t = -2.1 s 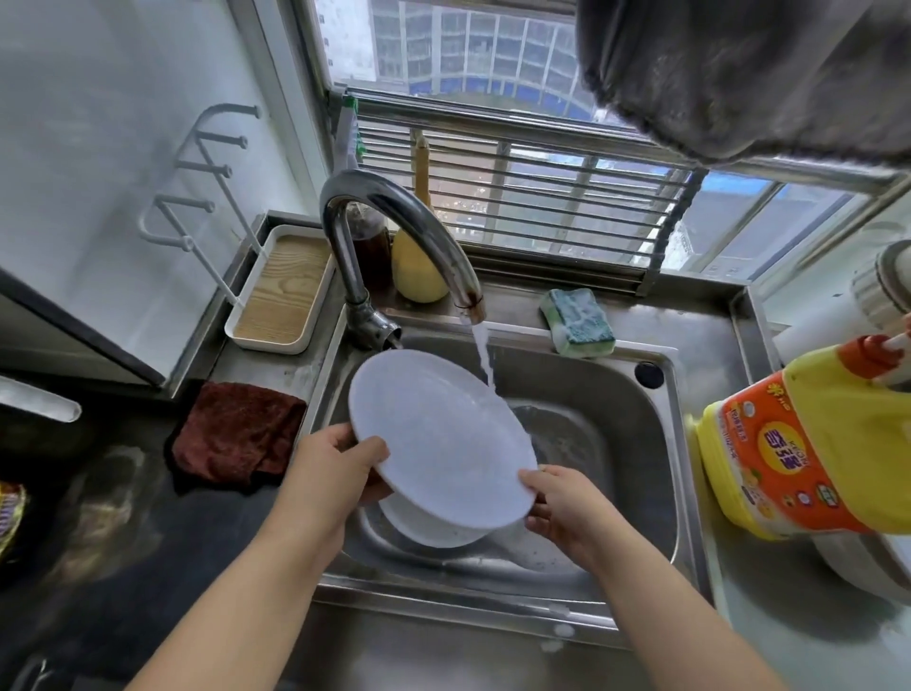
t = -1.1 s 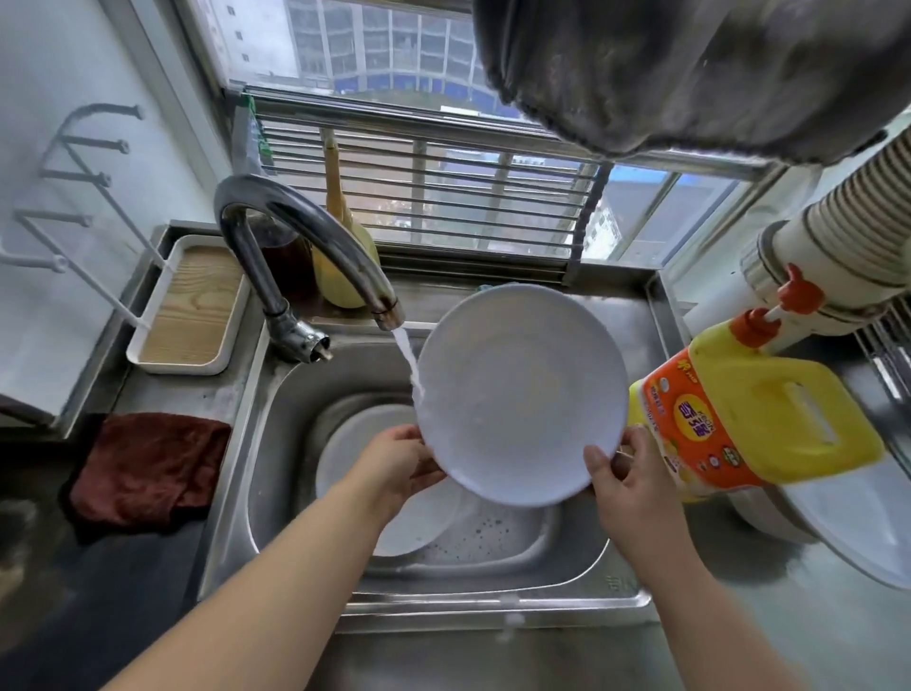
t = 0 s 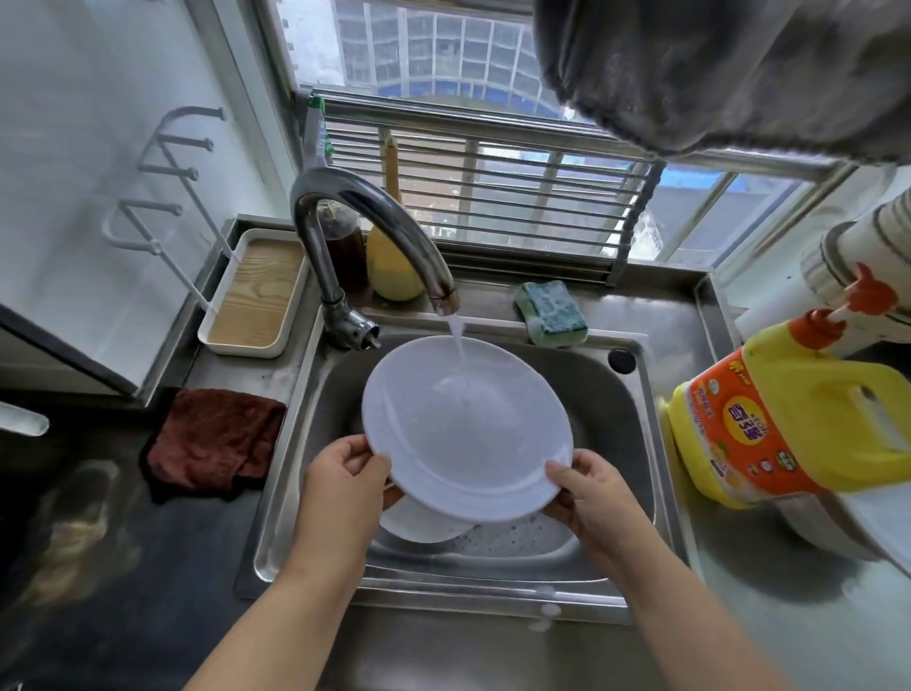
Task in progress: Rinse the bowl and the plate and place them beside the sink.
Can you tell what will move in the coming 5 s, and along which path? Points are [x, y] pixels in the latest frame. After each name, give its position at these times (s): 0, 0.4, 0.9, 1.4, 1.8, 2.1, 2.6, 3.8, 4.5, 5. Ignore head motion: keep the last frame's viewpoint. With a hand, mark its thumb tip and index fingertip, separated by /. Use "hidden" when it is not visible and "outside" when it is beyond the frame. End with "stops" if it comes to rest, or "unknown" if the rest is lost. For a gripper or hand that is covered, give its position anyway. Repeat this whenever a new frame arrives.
large white plate: [467, 427] [536, 421] [537, 388] [447, 389] [416, 407] [462, 440] [518, 420] [500, 446] [493, 419] [473, 453]
left hand: [384, 453]/[389, 434] [442, 468]/[445, 452] [440, 458]/[441, 431] [364, 417]/[361, 390] [332, 428]/[331, 402] [369, 462]/[375, 451] [445, 444]/[437, 442] [419, 394]/[439, 399] [433, 441]/[436, 418] [370, 429]/[401, 429]
right hand: [544, 459]/[539, 456] [611, 451]/[617, 442] [612, 444]/[627, 453] [509, 441]/[507, 429] [490, 445]/[482, 441] [542, 457]/[537, 454] [563, 432]/[578, 430] [577, 441]/[551, 437] [576, 445]/[549, 436] [563, 447]/[529, 440]

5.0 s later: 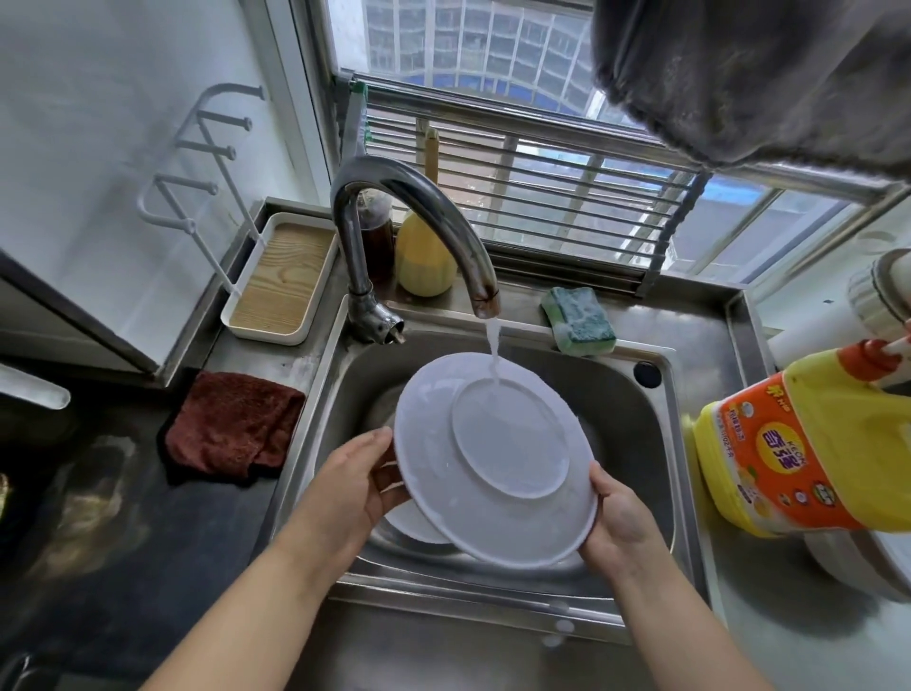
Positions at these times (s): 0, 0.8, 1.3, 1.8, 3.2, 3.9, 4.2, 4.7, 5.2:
large white plate: [495, 459] [576, 432] [546, 379] [464, 377] [543, 453] [470, 422] [481, 398] [465, 383] [452, 409]
left hand: [394, 428]/[426, 430] [471, 419]/[498, 414] [452, 363]/[478, 356] [373, 359]/[395, 339] [447, 448]/[470, 430] [372, 435]/[390, 407] [385, 404]/[406, 382] [367, 378]/[378, 347] [359, 415]/[374, 392]
right hand: [586, 459]/[550, 449] [679, 435]/[650, 413] [629, 413]/[616, 389] [544, 409]/[526, 389] [632, 469]/[612, 448] [563, 428]/[542, 403] [567, 407]/[550, 386] [557, 408]/[539, 388] [543, 409]/[531, 405]

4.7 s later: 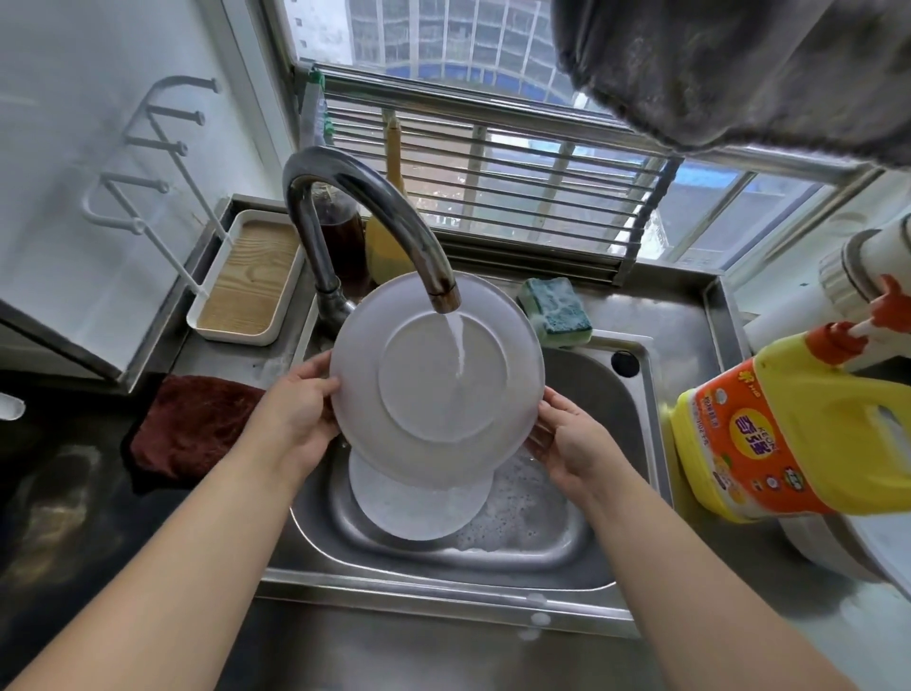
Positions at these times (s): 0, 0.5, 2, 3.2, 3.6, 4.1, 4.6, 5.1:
large white plate: [437, 379] [424, 406] [468, 397] [529, 382] [454, 398] [440, 457] [546, 423] [465, 382]
left hand: [336, 377]/[347, 345] [328, 415]/[344, 391] [402, 428]/[395, 406] [402, 439]/[402, 425] [385, 434]/[387, 407] [362, 484]/[370, 463] [453, 477]/[470, 458] [376, 398]/[390, 370]
right hand: [531, 401]/[513, 381] [515, 402]/[502, 399] [505, 446]/[515, 418] [575, 430]/[570, 416] [484, 450]/[483, 430] [514, 478]/[500, 474] [610, 456]/[610, 460] [519, 439]/[511, 420]

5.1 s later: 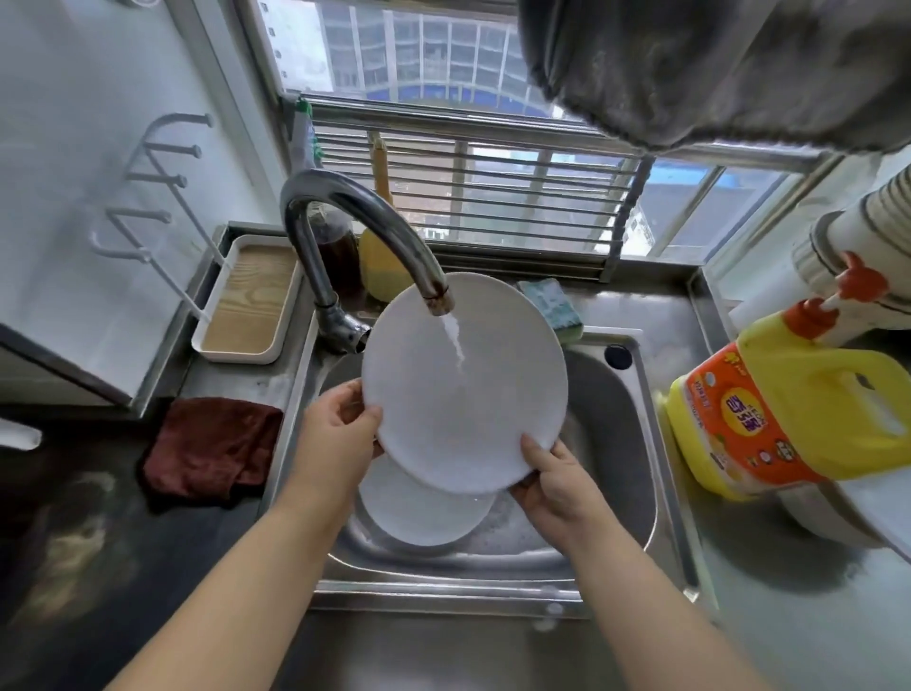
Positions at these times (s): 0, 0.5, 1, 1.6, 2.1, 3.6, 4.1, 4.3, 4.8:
large white plate: [464, 382] [451, 471] [560, 506] outside outside hidden hidden hidden hidden
small white plate: [423, 509] [423, 509] [423, 509] [423, 509] [423, 509] [423, 509] [423, 509] [423, 509] [432, 467]
left hand: [380, 402]/[392, 375] [360, 491]/[375, 495] [497, 584]/[518, 584] [868, 658]/[854, 664] [716, 564]/[730, 565] [408, 461]/[409, 464] [430, 468]/[433, 467] [396, 477]/[398, 469] [382, 485]/[386, 474]
right hand: [520, 434]/[511, 416] [538, 482]/[522, 488] [570, 408]/[581, 425] outside outside [505, 466]/[507, 464] [520, 477]/[525, 478] [498, 477]/[514, 474] [492, 481]/[492, 487]

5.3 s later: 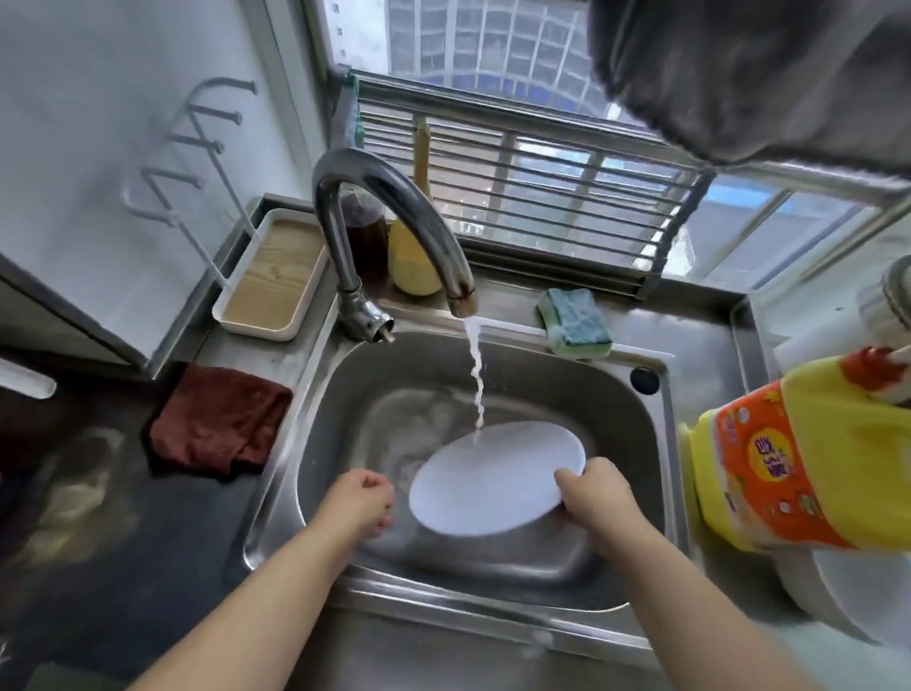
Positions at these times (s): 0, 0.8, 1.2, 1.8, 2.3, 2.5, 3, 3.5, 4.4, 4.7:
small white plate: [497, 477] [442, 420] [461, 473] [565, 415] [471, 381] [430, 405] [486, 466] [521, 450] [475, 442] [497, 432]
left hand: [384, 490]/[389, 495] [386, 443]/[392, 413] [387, 474]/[396, 480] [465, 470]/[468, 436] [388, 390]/[397, 379] [357, 406]/[359, 389] [418, 510]/[421, 487] [445, 502]/[446, 471] [400, 396]/[440, 426] [426, 440]/[442, 431]
right hand: [567, 476]/[566, 487] [507, 467]/[490, 465] [539, 512]/[529, 512] [627, 461]/[641, 438] [494, 449]/[487, 436] [474, 468]/[463, 460] [553, 497]/[550, 483] [585, 506]/[583, 486] [569, 491]/[542, 440] [590, 492]/[597, 438]

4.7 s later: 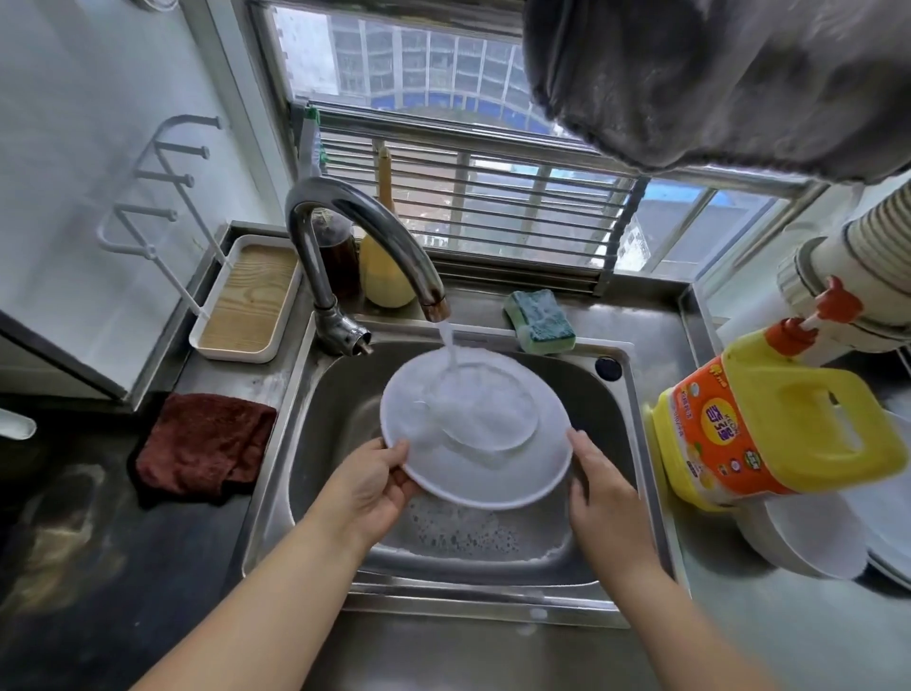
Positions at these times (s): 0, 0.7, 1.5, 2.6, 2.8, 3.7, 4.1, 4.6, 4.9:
small white plate: [477, 426] [476, 414] [516, 420] [431, 420] [429, 396] [508, 407] [457, 455] [442, 430] [445, 458]
left hand: [412, 442]/[426, 433] [402, 398]/[422, 397] [457, 417]/[469, 410] [358, 454]/[367, 440] [360, 428]/[368, 415] [430, 436]/[441, 421] [392, 469]/[397, 447] [368, 452]/[379, 445] [370, 450]/[386, 443]
right hand: [566, 474]/[567, 423] [550, 456]/[541, 425] [583, 468]/[562, 451] [510, 457]/[492, 435] [508, 440]/[489, 417] [583, 446]/[569, 437] [537, 442]/[522, 436] [523, 456]/[497, 455] [526, 438]/[505, 427]

